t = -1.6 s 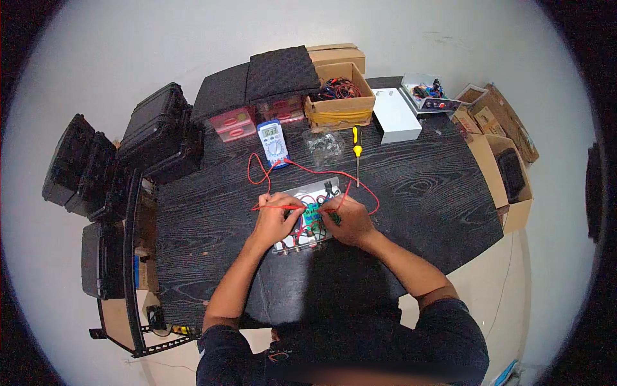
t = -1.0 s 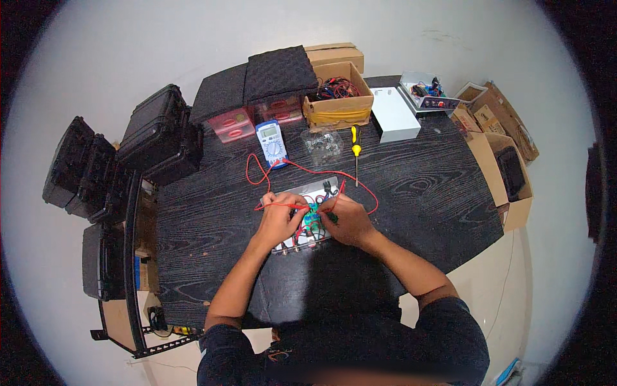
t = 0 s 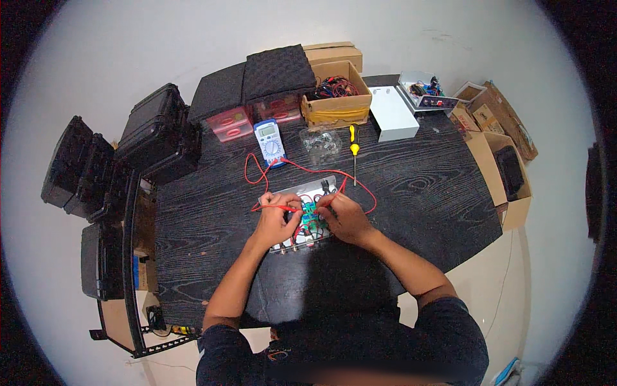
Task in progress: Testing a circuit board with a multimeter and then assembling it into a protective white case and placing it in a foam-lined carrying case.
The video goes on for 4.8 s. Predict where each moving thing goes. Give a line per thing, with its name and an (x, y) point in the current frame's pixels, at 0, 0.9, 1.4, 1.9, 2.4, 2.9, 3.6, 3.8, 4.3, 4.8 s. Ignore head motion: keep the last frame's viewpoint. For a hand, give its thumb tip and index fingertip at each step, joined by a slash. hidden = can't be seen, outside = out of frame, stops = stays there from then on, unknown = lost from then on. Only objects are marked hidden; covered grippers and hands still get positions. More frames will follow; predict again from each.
red multimeter probe: (330, 204) (325, 206) (324, 206) (331, 214) stops
left hand: (300, 213)/(298, 203) (302, 215)/(302, 208) (303, 215)/(303, 208) (297, 215)/(296, 209) (300, 220)/(301, 209) (300, 221)/(300, 213) (300, 222)/(299, 216) (300, 221)/(300, 216) (304, 220)/(304, 213) (304, 221)/(305, 215)
right hand: (320, 210)/(321, 205) (318, 219)/(318, 213) (318, 220)/(316, 214) (320, 221)/(321, 216) (317, 226)/(317, 219) (316, 228)/(316, 221) (318, 227)/(315, 222) (318, 226)/(315, 222) (319, 226)/(318, 220) (319, 226)/(321, 219)

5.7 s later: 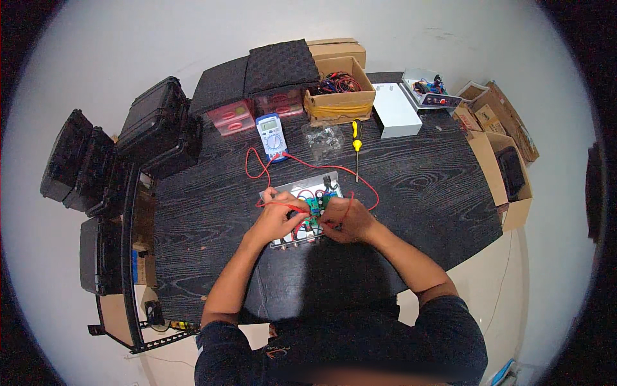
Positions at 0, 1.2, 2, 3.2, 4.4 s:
red multimeter probe: (296, 208) (295, 209) (243, 173) (263, 170) (252, 169)
red multimeter probe: (338, 224) (337, 224) (365, 166) (342, 154) (342, 154)
white metal case cover: (397, 109) (397, 109) (397, 109) (396, 103) (300, 182)
left hand: (305, 217)/(306, 211) (306, 217)/(305, 213) (251, 179)/(246, 164) (260, 179)/(263, 171) (254, 187)/(253, 177)
right hand: (325, 228)/(323, 221) (324, 230)/(324, 223) (360, 162)/(355, 169) (385, 121)/(414, 104) (354, 174)/(356, 150)

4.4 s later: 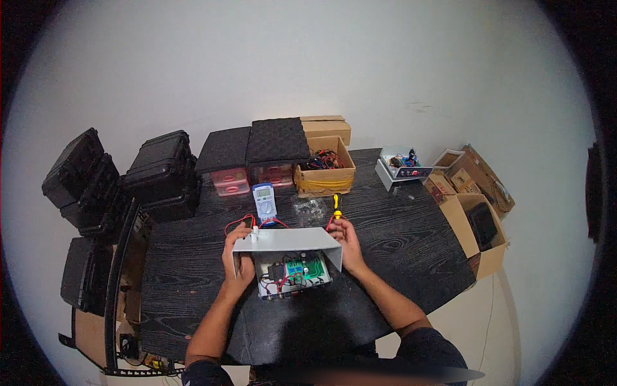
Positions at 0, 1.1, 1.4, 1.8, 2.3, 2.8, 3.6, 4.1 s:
white metal case cover: (287, 241) (292, 242) (292, 246) (288, 247) (289, 248) (289, 254) stops
left hand: (248, 242)/(248, 234) (253, 255)/(254, 238) (255, 259)/(256, 243) (254, 260)/(254, 244) (257, 260)/(253, 246) (258, 269)/(254, 245) (260, 272)/(255, 245) (260, 280)/(255, 244)
right hand: (333, 238)/(335, 218) (323, 242)/(320, 224) (323, 245)/(319, 228) (321, 251)/(316, 231) (321, 253)/(319, 229) (319, 254)/(317, 232) (322, 261)/(318, 232) (336, 263)/(322, 231)

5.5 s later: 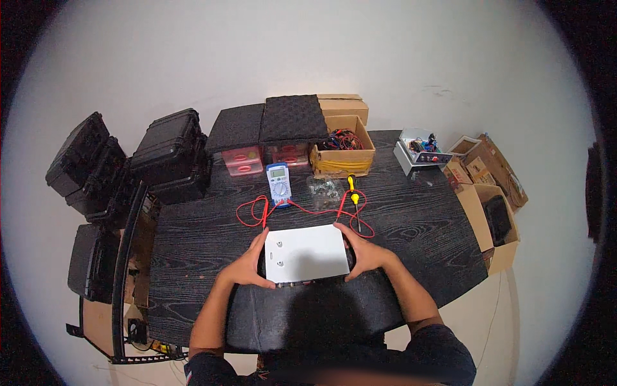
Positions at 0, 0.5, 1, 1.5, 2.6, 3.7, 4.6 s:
white metal case cover: (307, 254) (308, 253) (312, 237) (307, 224) stops
metal chassis with green circuit board: (308, 282) (308, 282) (325, 275) (313, 267) (305, 265) (306, 269) (300, 272)
left hand: (275, 290)/(267, 228) (291, 286)/(287, 226) (307, 268)/(308, 206) (310, 269)/(287, 206) (318, 264)/(296, 208) (317, 266)/(327, 228) (317, 263)/(327, 228)
right hand: (349, 282)/(336, 223) (349, 280)/(339, 219) (344, 265)/(352, 204) (315, 270)/(311, 235) (322, 185)/(327, 182) (317, 254)/(311, 246) (318, 254)/(312, 247)

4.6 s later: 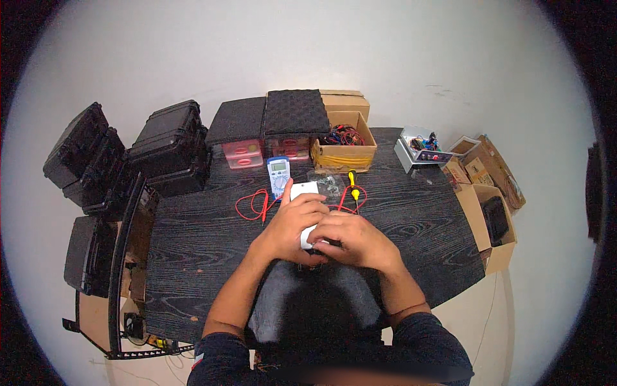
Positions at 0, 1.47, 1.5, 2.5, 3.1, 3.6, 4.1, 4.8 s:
right hand: (320, 248)/(313, 240) (317, 245)/(312, 234) (316, 244)/(312, 232) (328, 175)/(332, 174) (321, 175)/(323, 177) (309, 177)/(310, 173) (310, 184)/(306, 180) (307, 177)/(309, 171)

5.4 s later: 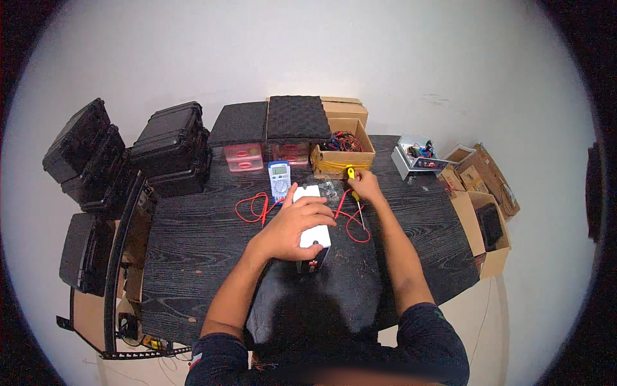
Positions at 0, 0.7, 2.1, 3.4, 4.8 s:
yellow and black screwdriver: (356, 194) (324, 134) (311, 136) (315, 138) (305, 136)
right hand: (347, 178)/(356, 179) (336, 109)/(325, 97) (298, 135)/(304, 127) (306, 135)/(307, 124) (303, 137)/(306, 123)

